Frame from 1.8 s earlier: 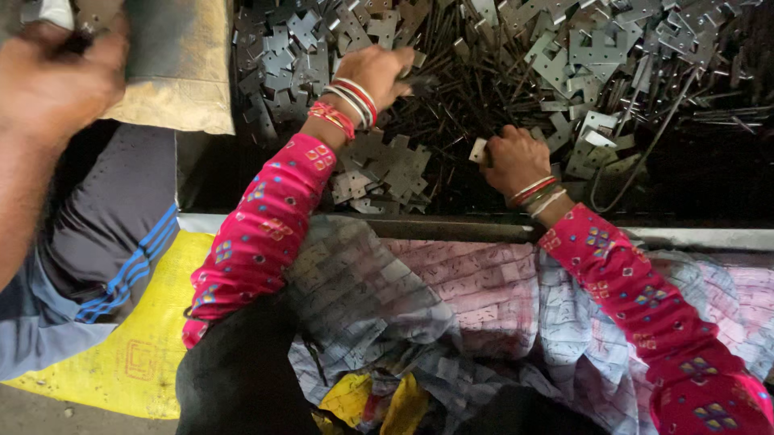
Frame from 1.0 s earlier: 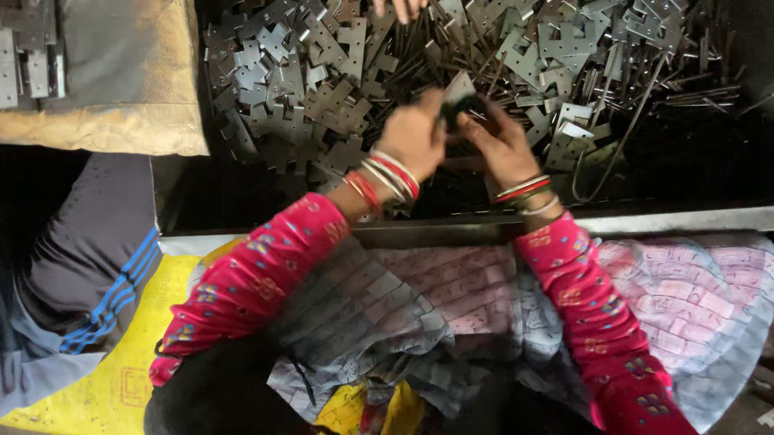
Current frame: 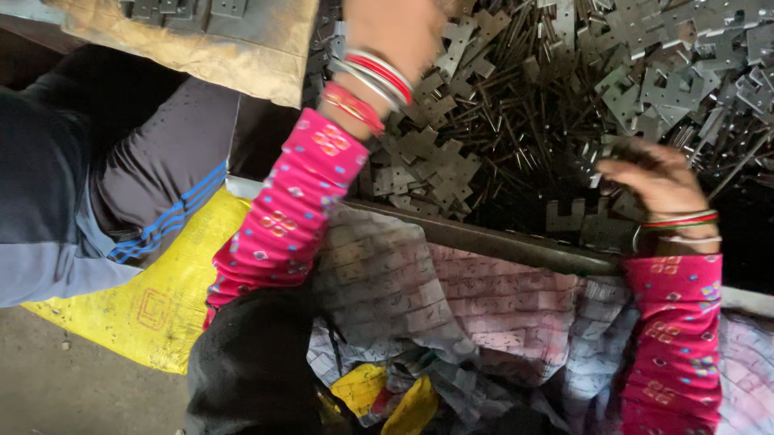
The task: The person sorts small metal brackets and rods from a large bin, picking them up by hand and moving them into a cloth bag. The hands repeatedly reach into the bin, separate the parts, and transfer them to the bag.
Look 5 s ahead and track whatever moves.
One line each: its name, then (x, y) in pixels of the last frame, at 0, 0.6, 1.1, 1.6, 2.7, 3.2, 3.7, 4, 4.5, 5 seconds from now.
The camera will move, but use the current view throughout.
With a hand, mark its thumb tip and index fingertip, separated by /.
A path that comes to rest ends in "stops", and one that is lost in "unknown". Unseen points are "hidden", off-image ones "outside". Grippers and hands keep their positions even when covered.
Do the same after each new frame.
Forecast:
notched metal hinge plate: (601, 162) (628, 145) (528, 178) (510, 169) hidden hidden hidden hidden hidden hidden
notched metal hinge plate: hidden (416, 138) (498, 112) (532, 68) hidden hidden hidden hidden hidden hidden
notched metal hinge plate: hidden hidden hidden hidden (554, 198) (565, 195) (686, 158) outside (608, 171) (607, 173)
notched metal hinge plate: hidden hidden hidden hidden hidden hidden hidden (471, 109) (495, 101) (534, 117)
left hand: (428, 20)/(423, 8) (458, 172)/(471, 153) (489, 121)/(493, 104) (531, 69)/(532, 51) unknown
right hand: (613, 167)/(615, 152) (587, 148)/(589, 146) (521, 199)/(540, 186) (496, 183)/(516, 172) (540, 209)/(561, 200) (550, 204)/(575, 198) (736, 177)/(719, 176) (773, 190)/outside (580, 173)/(599, 165) (620, 152)/(598, 148)

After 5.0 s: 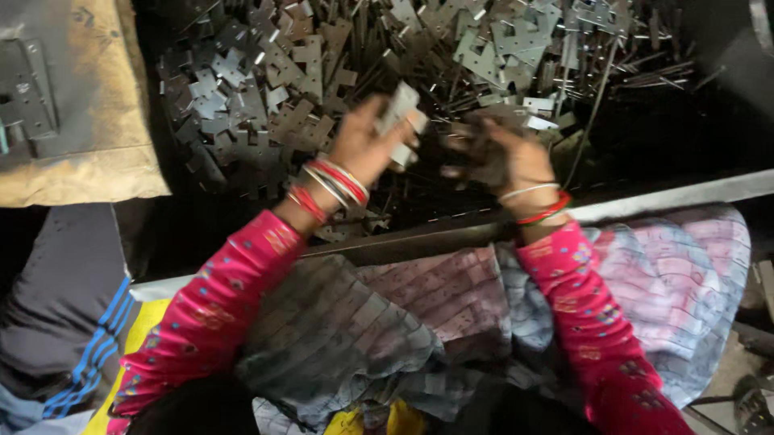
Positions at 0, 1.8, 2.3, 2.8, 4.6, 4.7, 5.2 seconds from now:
notched metal hinge plate: hidden (483, 114) (539, 98) (433, 160) hidden hidden hidden
notched metal hinge plate: hidden hidden hidden hidden (468, 103) (504, 82) (508, 101)
left hand: (415, 121)/(409, 110) (218, 59)/(219, 57) (367, 170)/(361, 157) (371, 152)/(361, 114) (246, 61)/(239, 63) (322, 105)/(317, 96) (360, 180)/(363, 165)
right hand: (491, 123)/(474, 125) (527, 112)/(531, 112) (527, 98)/(519, 97) (435, 186)/(448, 171) (461, 112)/(459, 97) (499, 84)/(492, 72) (481, 111)/(471, 108)

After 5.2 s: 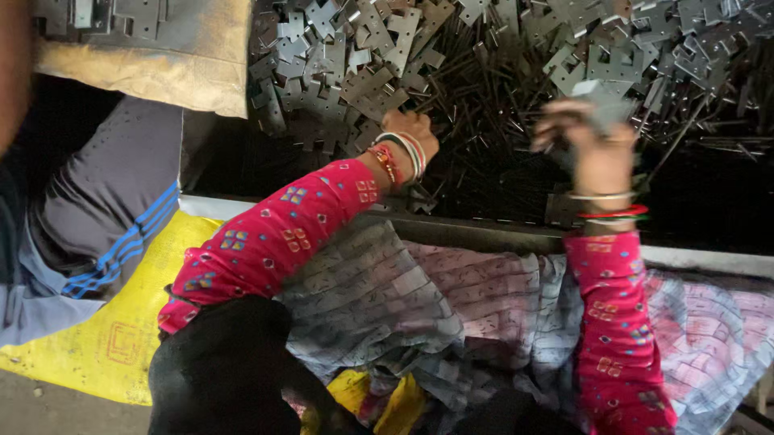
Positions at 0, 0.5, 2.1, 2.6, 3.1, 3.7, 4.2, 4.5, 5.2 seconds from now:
notched metal hinge plate: (595, 115) (484, 149) hidden hidden hidden hidden hidden hidden hidden
notched metal hinge plate: hidden hidden (590, 144) (630, 122) (492, 133) (515, 125) hidden hidden hidden
notched metal hinge plate: hidden hidden hidden hidden (434, 120) (480, 112) hidden hidden hidden
notched metal hinge plate: hidden hidden hidden hidden hidden hidden (574, 119) (578, 120) (605, 133)
left hand: (414, 163)/(420, 149) (418, 119)/(425, 96) unknown
right hand: (565, 118)/(553, 114) (480, 158)/(492, 150) (577, 153)/(595, 145) (632, 109)/(614, 107) (490, 151)/(505, 140) (533, 116)/(507, 116) (561, 152)/(576, 128) (574, 160)/(588, 137) (651, 98)/(608, 112)

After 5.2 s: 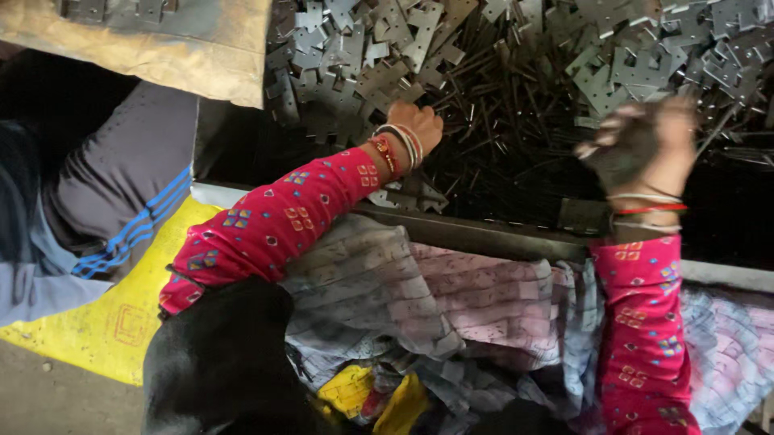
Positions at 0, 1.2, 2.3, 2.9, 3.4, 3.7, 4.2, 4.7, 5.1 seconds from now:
notched metal hinge plate: (631, 143) (594, 132) hidden hidden hidden hidden hidden hidden hidden
notched metal hinge plate: hidden hidden (605, 82) (595, 88) (614, 99) (502, 128) hidden hidden hidden
notched metal hinge plate: hidden hidden hidden (403, 53) (434, 86) (494, 125) hidden hidden hidden
notched metal hinge plate: hidden hidden hidden hidden hidden hidden (627, 53) (654, 66) (707, 112)
left hand: (426, 134)/(426, 127) (456, 74)/(469, 52) (341, 18)/(324, 20) (418, 105)/(416, 62) (435, 55)/(437, 54) (492, 144)/(484, 98) unknown
right hand: (682, 109)/(636, 121) (601, 112)/(585, 108) (583, 94)/(599, 72) (561, 98)/(578, 93) (617, 76)/(600, 75) (509, 112)/(499, 103) (600, 92)/(625, 78) (636, 79)/(651, 62) (763, 71)/(728, 73)

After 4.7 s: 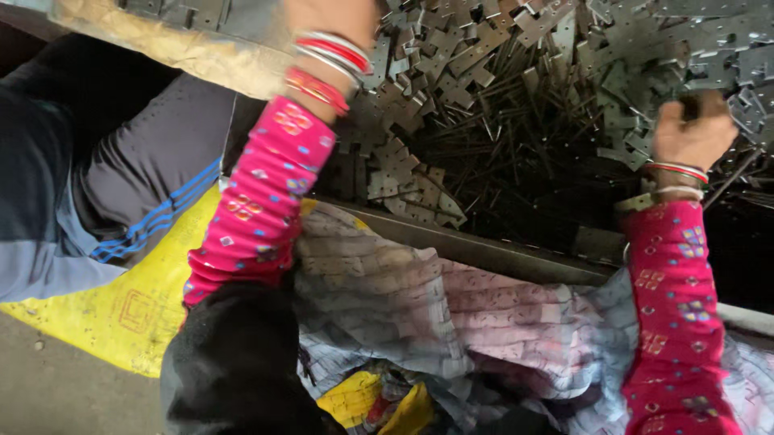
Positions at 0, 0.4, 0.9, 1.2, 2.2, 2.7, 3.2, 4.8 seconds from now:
notched metal hinge plate: (694, 106) (751, 157) (537, 129) (534, 139) (550, 117) hidden hidden hidden
notched metal hinge plate: hidden hidden (426, 55) (430, 65) (534, 118) hidden hidden hidden
notched metal hinge plate: hidden hidden hidden hidden hidden (676, 88) (685, 85) (681, 128)
left hand: (379, 9)/(374, 13) (431, 94)/(438, 81) (436, 98)/(443, 92) (435, 94)/(445, 86) (521, 146)/(536, 109) unknown
right hand: (674, 116)/(692, 101) outside (530, 144)/(551, 132) (536, 150)/(545, 142) (562, 114)/(539, 111) (643, 120)/(667, 100) (738, 94)/(742, 91) (674, 113)/(661, 105)

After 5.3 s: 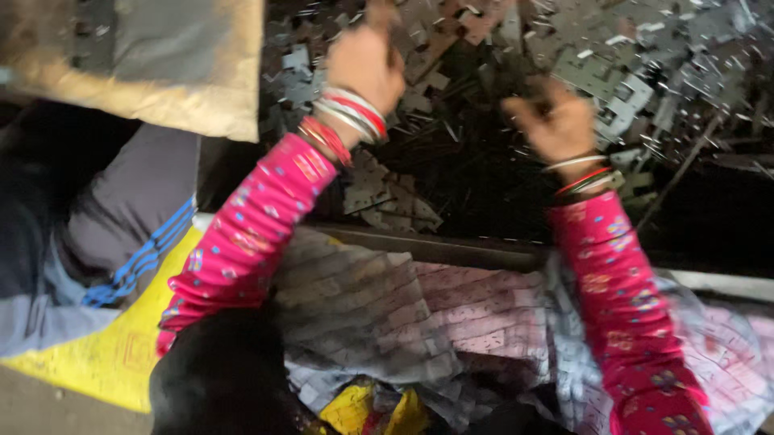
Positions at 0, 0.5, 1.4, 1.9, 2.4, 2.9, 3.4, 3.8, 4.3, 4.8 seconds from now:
notched metal hinge plate: hidden (609, 69) (600, 89) (565, 96) (611, 111) hidden hidden hidden hidden hidden
notched metal hinge plate: hidden hidden (383, 77) (433, 102) (430, 53) hidden hidden hidden hidden hidden
notched metal hinge plate: hidden hidden hidden hidden hidden hidden (618, 79) (701, 73) (595, 103) (567, 94)
notched metal hinge plate: hidden hidden hidden hidden hidden hidden hidden (389, 59) (421, 58) (454, 64)
right hand: (519, 113)/(538, 90) (593, 105)/(617, 89) (575, 100)/(581, 96) (554, 118)/(575, 106) (627, 77)/(614, 80) (554, 105)/(583, 96) (596, 99)/(607, 89) (772, 93)/(756, 85) (577, 109)/(599, 110) (553, 96)/(572, 93)

